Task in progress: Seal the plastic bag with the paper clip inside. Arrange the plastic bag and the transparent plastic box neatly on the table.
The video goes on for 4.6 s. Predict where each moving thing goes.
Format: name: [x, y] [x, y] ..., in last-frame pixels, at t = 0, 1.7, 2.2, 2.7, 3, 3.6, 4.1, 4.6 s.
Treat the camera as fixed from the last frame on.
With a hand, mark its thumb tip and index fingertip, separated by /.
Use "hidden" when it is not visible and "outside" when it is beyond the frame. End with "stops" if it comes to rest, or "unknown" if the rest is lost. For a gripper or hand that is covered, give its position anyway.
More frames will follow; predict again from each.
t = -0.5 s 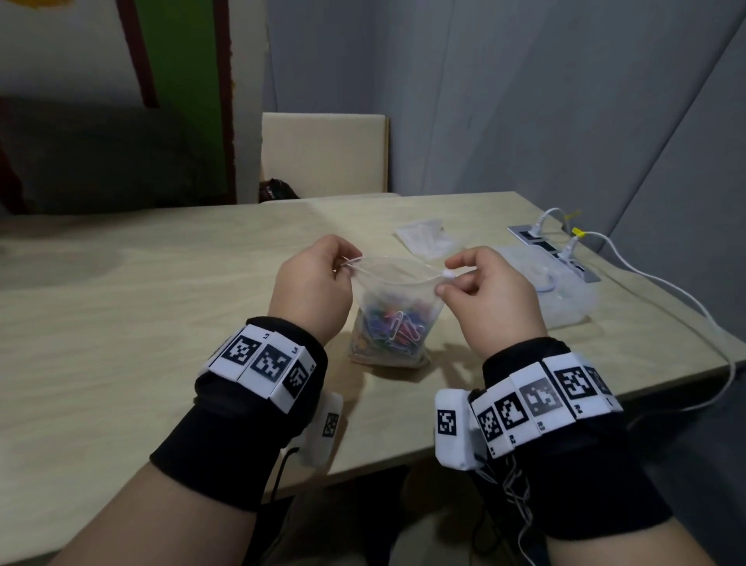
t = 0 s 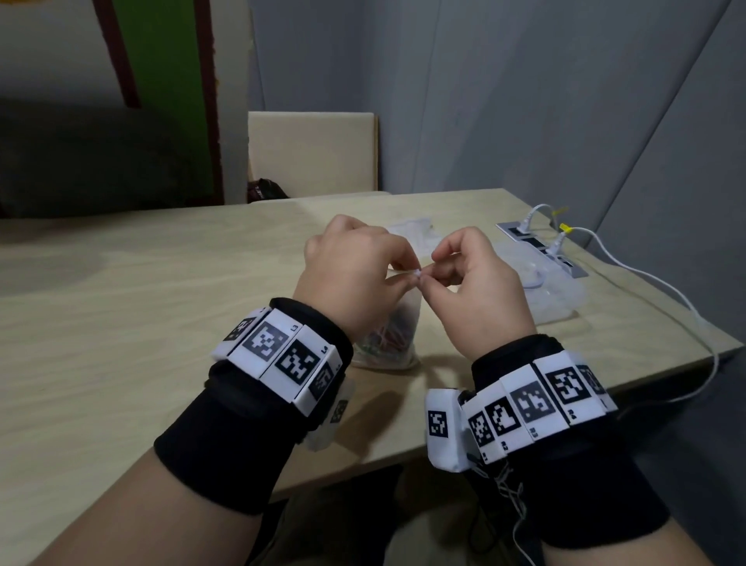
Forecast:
plastic bag of colored paper clips: [393, 327] hidden hidden hidden [322, 277] stops
small empty plastic bag: [411, 235] [411, 235] [395, 241] [413, 256] [423, 247] [446, 229] [473, 271] [501, 316]
transparent plastic box with lid: [539, 284] [539, 284] [539, 284] [539, 284] [539, 284] [503, 291] [506, 299] [518, 309]

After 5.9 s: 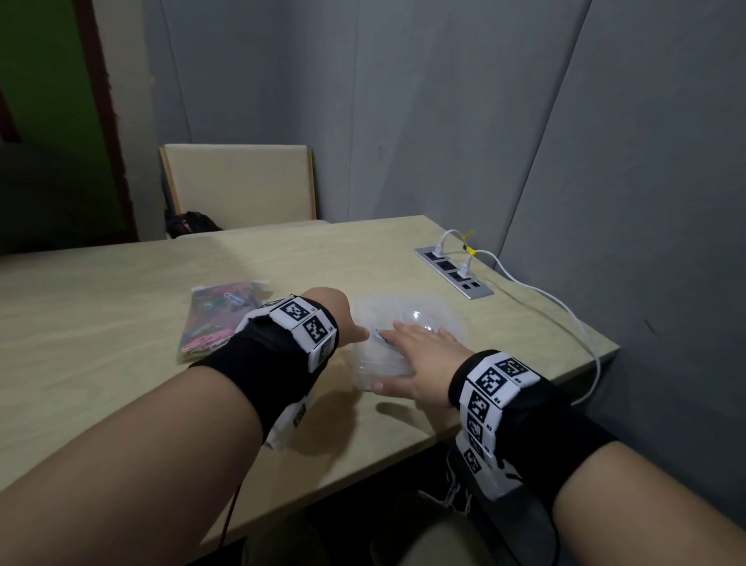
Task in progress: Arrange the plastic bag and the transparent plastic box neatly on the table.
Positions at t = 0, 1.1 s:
plastic bag of colored paper clips: [219, 319] [249, 320]
transparent plastic box with lid: [408, 341] [386, 309]
left hand: [367, 328]/[333, 340] [243, 333]/[254, 320]
right hand: [371, 385]/[381, 326] [334, 380]/[355, 309]

